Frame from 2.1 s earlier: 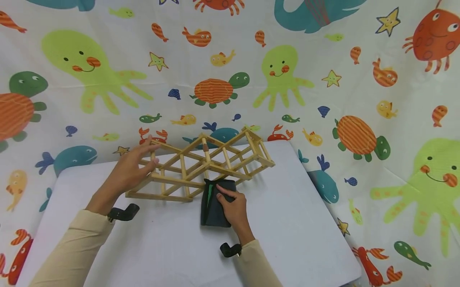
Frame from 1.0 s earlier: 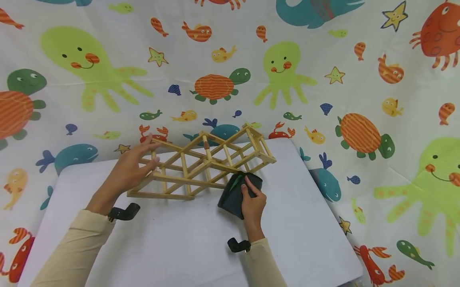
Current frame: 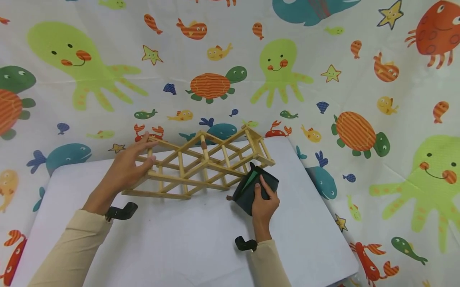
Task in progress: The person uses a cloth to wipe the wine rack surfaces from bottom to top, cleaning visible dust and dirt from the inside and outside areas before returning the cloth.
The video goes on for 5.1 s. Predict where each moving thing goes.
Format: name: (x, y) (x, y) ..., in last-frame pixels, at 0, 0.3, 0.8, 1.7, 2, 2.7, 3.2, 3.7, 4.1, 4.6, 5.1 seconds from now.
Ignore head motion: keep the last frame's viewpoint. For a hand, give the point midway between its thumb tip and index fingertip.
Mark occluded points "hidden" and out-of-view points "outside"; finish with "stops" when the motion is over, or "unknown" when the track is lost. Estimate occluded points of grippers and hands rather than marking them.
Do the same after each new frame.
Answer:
dark folded cloth with green edge: (254, 189) (242, 198) (232, 202) (240, 195) (235, 200) (250, 190) (253, 191) (264, 172) (278, 177) (269, 168) (292, 172)
right hand: (253, 180) (242, 187) (231, 189) (237, 183) (230, 189) (252, 178) (252, 179) (262, 162) (276, 165) (266, 157) (283, 160)

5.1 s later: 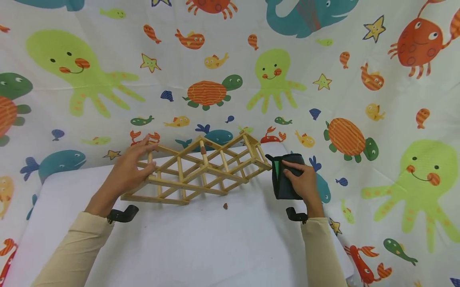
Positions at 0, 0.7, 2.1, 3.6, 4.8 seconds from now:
dark folded cloth with green edge: (288, 176) (284, 171) (258, 132) (264, 135) (258, 134)
right hand: (279, 165) (274, 162) (250, 122) (258, 128) (251, 135)

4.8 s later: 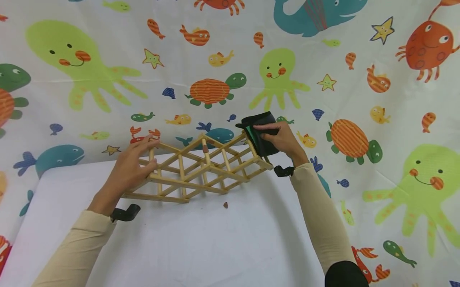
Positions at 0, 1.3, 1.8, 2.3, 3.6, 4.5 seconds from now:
dark folded cloth with green edge: (261, 134) (275, 147) (281, 152) (252, 140) (216, 135) (220, 153)
right hand: (254, 134) (267, 147) (271, 148) (242, 132) (207, 135) (209, 150)

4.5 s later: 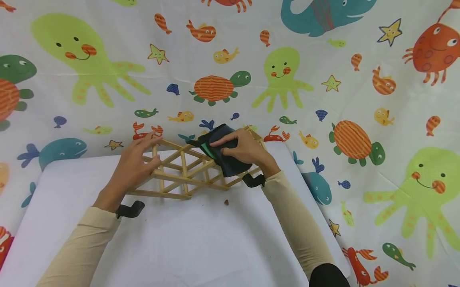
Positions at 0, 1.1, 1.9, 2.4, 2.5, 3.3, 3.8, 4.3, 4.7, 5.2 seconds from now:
dark folded cloth with green edge: (224, 151) (237, 164) (244, 165) (242, 130) (232, 129) (219, 137) (223, 131) (228, 130) (231, 139) (231, 140)
right hand: (212, 147) (224, 161) (234, 159) (231, 123) (222, 121) (209, 130) (211, 127) (216, 124) (219, 133) (219, 136)

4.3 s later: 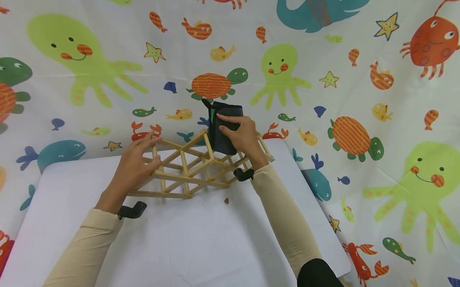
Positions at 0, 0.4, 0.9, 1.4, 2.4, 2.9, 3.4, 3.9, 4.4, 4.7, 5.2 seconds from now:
dark folded cloth with green edge: (225, 128) (229, 137) (229, 138) (236, 133) (227, 144) (224, 146) (212, 133) (211, 150) (175, 175) (178, 171) (189, 173)
right hand: (213, 122) (216, 131) (217, 134) (229, 127) (219, 146) (216, 148) (198, 129) (195, 145) (163, 167) (167, 165) (179, 167)

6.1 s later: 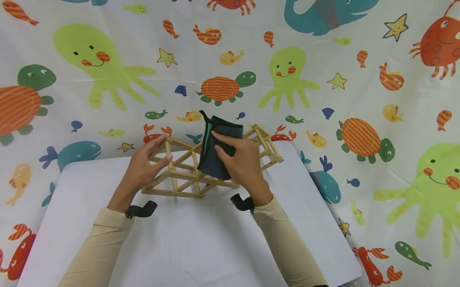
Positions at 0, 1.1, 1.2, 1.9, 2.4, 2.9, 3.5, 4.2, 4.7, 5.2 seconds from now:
dark folded cloth with green edge: (219, 147) (184, 144) (192, 145) (208, 133) (199, 148) (195, 145) (191, 134) (166, 135) (169, 133) (169, 142)
right hand: (208, 141) (174, 138) (179, 140) (197, 128) (185, 146) (183, 149) (177, 134) (155, 135) (159, 133) (156, 143)

